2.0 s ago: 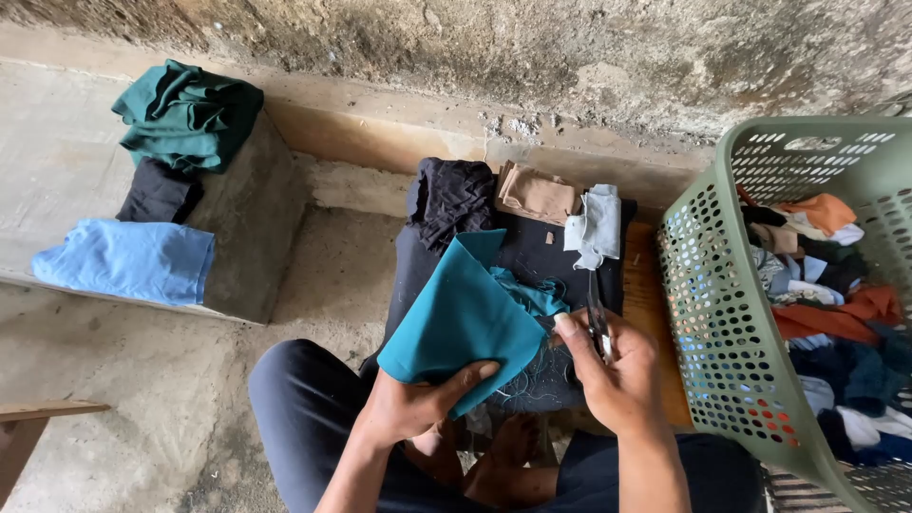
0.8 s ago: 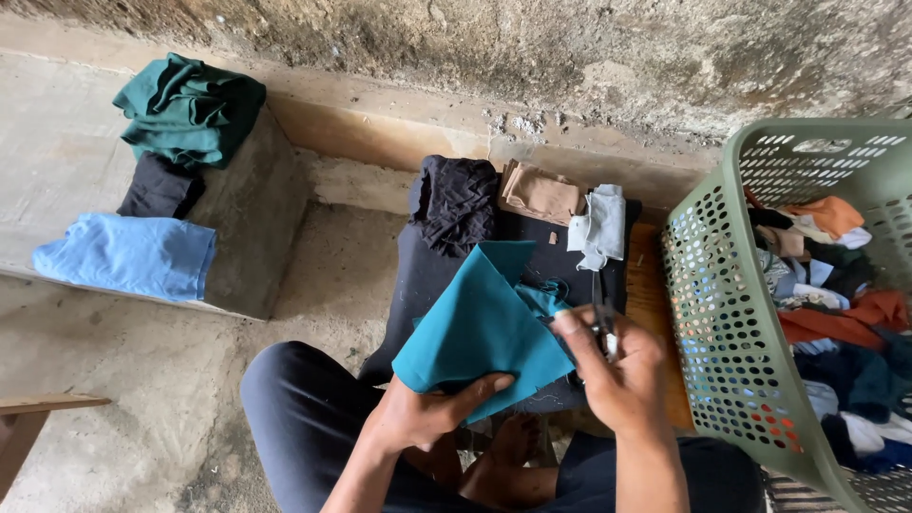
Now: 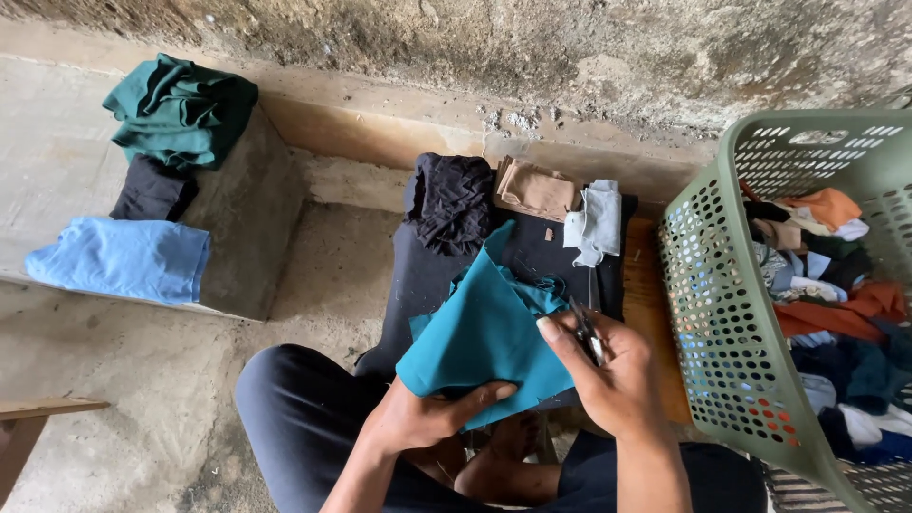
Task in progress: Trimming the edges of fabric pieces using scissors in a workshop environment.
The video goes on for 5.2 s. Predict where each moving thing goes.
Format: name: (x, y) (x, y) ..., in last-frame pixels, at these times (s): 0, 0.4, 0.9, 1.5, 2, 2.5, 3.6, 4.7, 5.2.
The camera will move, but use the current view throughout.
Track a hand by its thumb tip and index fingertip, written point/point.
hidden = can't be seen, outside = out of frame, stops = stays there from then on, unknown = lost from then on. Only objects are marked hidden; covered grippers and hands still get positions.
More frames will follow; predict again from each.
teal fabric piece: (482, 336) (479, 331) (486, 328) (489, 331) (512, 349) (502, 342) (477, 332) (473, 345) (477, 331)
small metal thread snips: (589, 333) (668, 317) (614, 355) (647, 343) (606, 348) (631, 337) (619, 358) (632, 392) (641, 416)
left hand: (506, 391)/(496, 319) (501, 384)/(486, 302) (509, 380)/(488, 303) (516, 387)/(497, 308) (535, 407)/(521, 321) (531, 404)/(520, 327) (516, 379)/(507, 363) (442, 389)/(452, 324) (505, 341)/(483, 303)
right hand: (546, 329)/(545, 345) (629, 315)/(619, 335) (576, 348)/(573, 371) (604, 339)/(603, 316) (567, 341)/(574, 363) (590, 330)/(585, 334) (580, 363)/(577, 348) (585, 398)/(592, 395) (600, 420)/(596, 396)

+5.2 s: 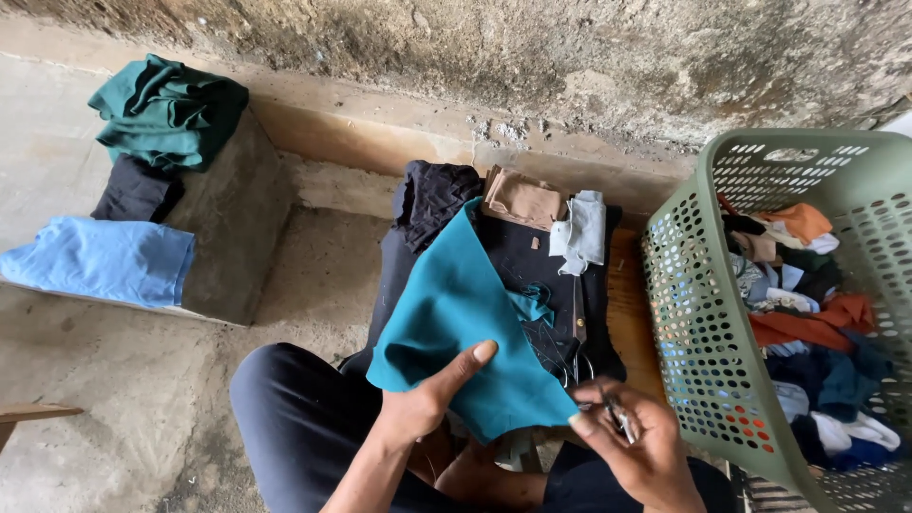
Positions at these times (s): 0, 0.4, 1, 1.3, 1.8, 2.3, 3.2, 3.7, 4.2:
teal fabric piece: (460, 335) (490, 356) (487, 351) (502, 374) (500, 374) (497, 375) (500, 392) (486, 379) (489, 390)
small metal thread snips: (620, 419) (602, 391) (686, 351) (727, 326) (621, 353) (658, 335) (706, 276) (617, 369) (643, 332)
left hand: (487, 344)/(467, 307) (521, 393)/(517, 336) (508, 416)/(494, 347) (508, 440)/(509, 389) (505, 447)/(493, 365) (500, 453)/(492, 393) (501, 471)/(500, 411) (500, 460)/(495, 403) (493, 472)/(487, 400)
right hand: (580, 424)/(577, 400) (556, 378)/(563, 406) (635, 340)/(624, 337) (675, 309)/(658, 310) (575, 365)/(574, 343) (603, 336)/(597, 332) (654, 252)/(651, 253) (566, 379)/(569, 376) (600, 329)/(598, 342)

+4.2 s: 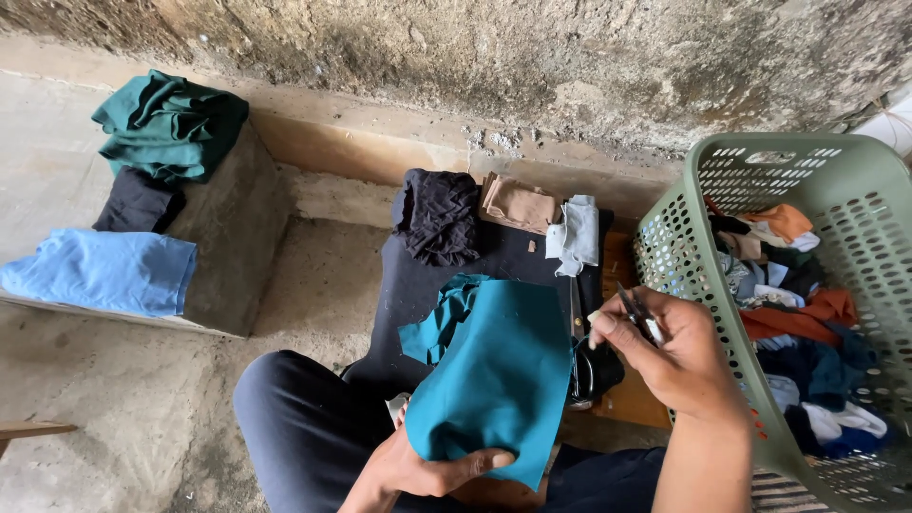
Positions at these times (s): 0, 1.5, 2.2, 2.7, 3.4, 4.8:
teal fabric piece: (496, 382) (512, 388) (518, 402) (509, 368) (510, 347) (510, 340)
small metal thread snips: (641, 319) (631, 361) (696, 340) (706, 333) (638, 341) (608, 294)
left hand: (503, 458)/(494, 393) (571, 380)/(498, 372) (580, 401)/(527, 405) (555, 349)/(535, 362) (516, 316)/(516, 320) (428, 322)/(474, 351)
right hand: (601, 318)/(599, 331) (577, 371)/(595, 381) (638, 330)/(630, 340) (653, 316)/(641, 320) (590, 353)/(578, 297) (559, 309)/(566, 297)

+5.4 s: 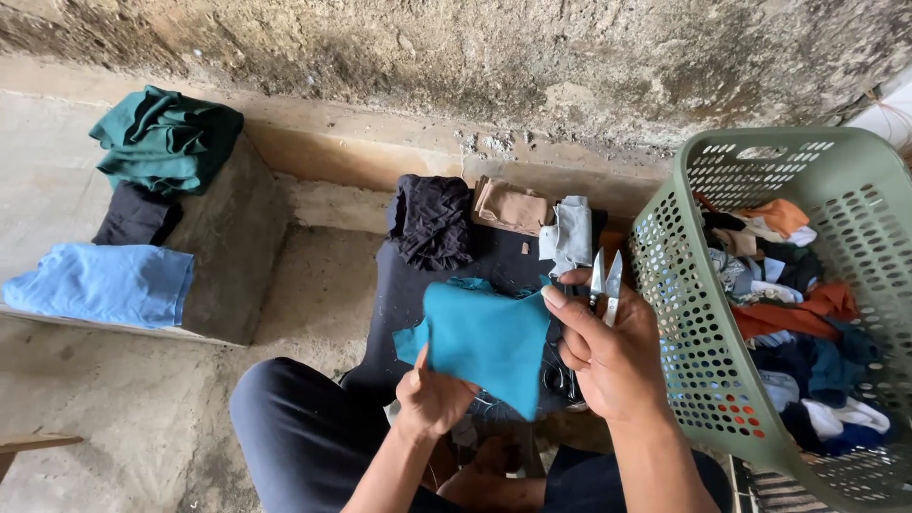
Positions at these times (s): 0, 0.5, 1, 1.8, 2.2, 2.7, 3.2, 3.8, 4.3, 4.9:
teal fabric piece: (487, 342) (494, 379) (507, 359) (488, 357) (467, 343) (457, 321) (447, 314) (486, 342) (489, 338) (464, 325)
small metal thread snips: (606, 289) (606, 306) (613, 302) (607, 331) (639, 323) (699, 332) (668, 337) (597, 330) (617, 321) (725, 335)
left hand: (423, 373)/(461, 317) (420, 395)/(464, 376) (525, 369)/(533, 340) (518, 368)/(515, 320) (520, 375)/(496, 295) (519, 373)/(476, 326) (513, 359)/(430, 259) (530, 371)/(497, 292) (535, 365)/(497, 279) (526, 357)/(486, 319)
right hand: (552, 301)/(564, 289) (550, 319)/(564, 309) (584, 307)/(564, 292) (557, 325)/(558, 342) (585, 312)/(581, 325) (634, 311)/(651, 369) (615, 319)/(622, 310) (547, 328)/(547, 310) (560, 312)/(564, 306) (657, 314)/(649, 318)

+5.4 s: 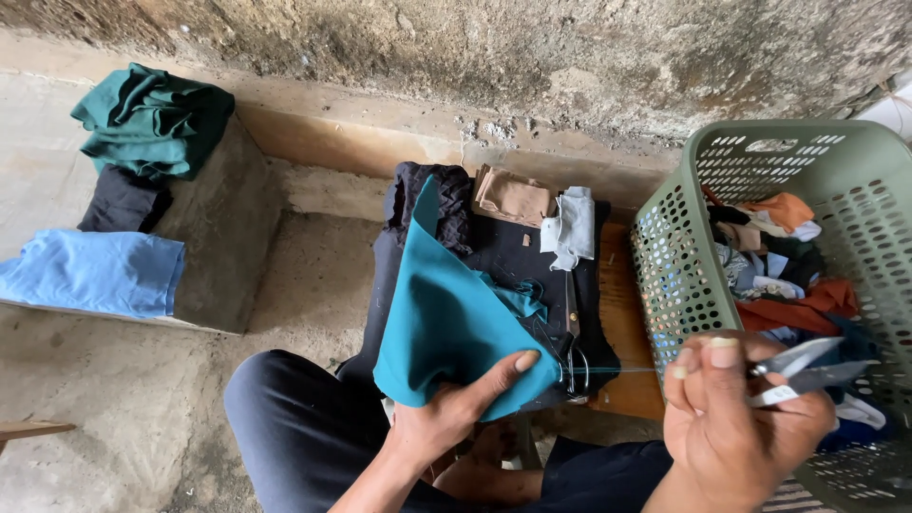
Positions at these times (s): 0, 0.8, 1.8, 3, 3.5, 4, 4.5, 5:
teal fabric piece: (453, 325) (502, 374) (494, 336) (460, 334) (481, 343) (490, 307) (525, 305) (565, 351)
small metal thread snips: (798, 373) (620, 365) (630, 384) (625, 375) (606, 375) (657, 370) (722, 402) (746, 357)
left hand: (524, 360)/(508, 337) (571, 441)/(561, 336) (496, 375)/(495, 330) (359, 312)/(414, 272) (501, 384)/(510, 355) (545, 355)/(533, 267) (573, 361)/(557, 360) (523, 408)/(486, 378)
right hand: (719, 342)/(720, 364) (571, 373)/(568, 339) (577, 374)/(582, 387) (568, 379)/(563, 378) (552, 374)/(550, 357) (582, 354)/(597, 315) (619, 377)/(652, 339) (649, 321)/(666, 328)

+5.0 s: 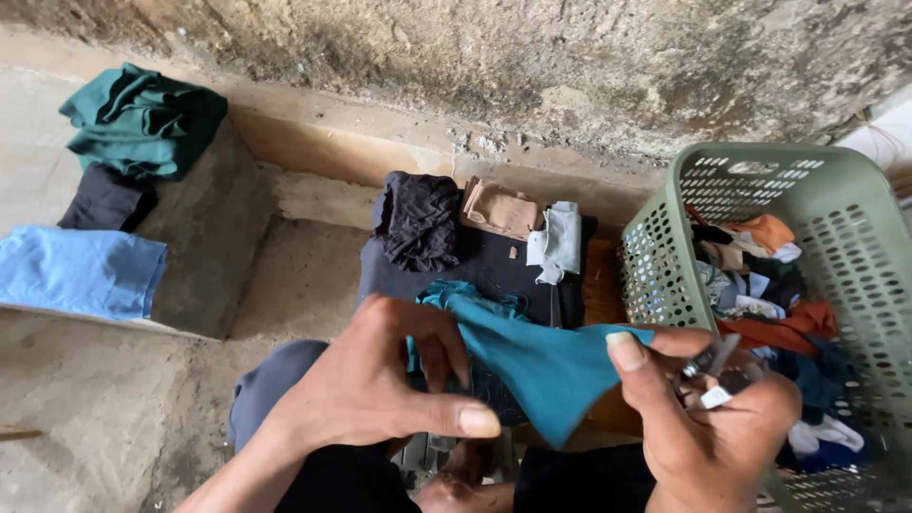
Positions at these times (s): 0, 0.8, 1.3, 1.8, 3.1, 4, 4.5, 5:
teal fabric piece: (542, 363) (555, 319) (473, 303) (442, 297) (396, 262) (463, 310) (467, 297) (497, 382)
small metal thread snips: (720, 373) (705, 172) (624, 177) (582, 335) (575, 349) (607, 329) (677, 322) (631, 342)
left hand: (491, 419)/(459, 389) (533, 436)/(566, 393) (465, 322)/(483, 309) (456, 311)/(442, 337) (406, 271)/(369, 296) (424, 290)/(443, 285) (382, 256)/(363, 289) (520, 367)/(563, 308)
right hand: (625, 335)/(642, 343) (617, 155)/(639, 182) (572, 180)/(565, 200) (526, 345)/(545, 365) (538, 342)/(540, 351) (531, 340)/(555, 298) (574, 309)/(608, 265) (558, 349)/(563, 281)

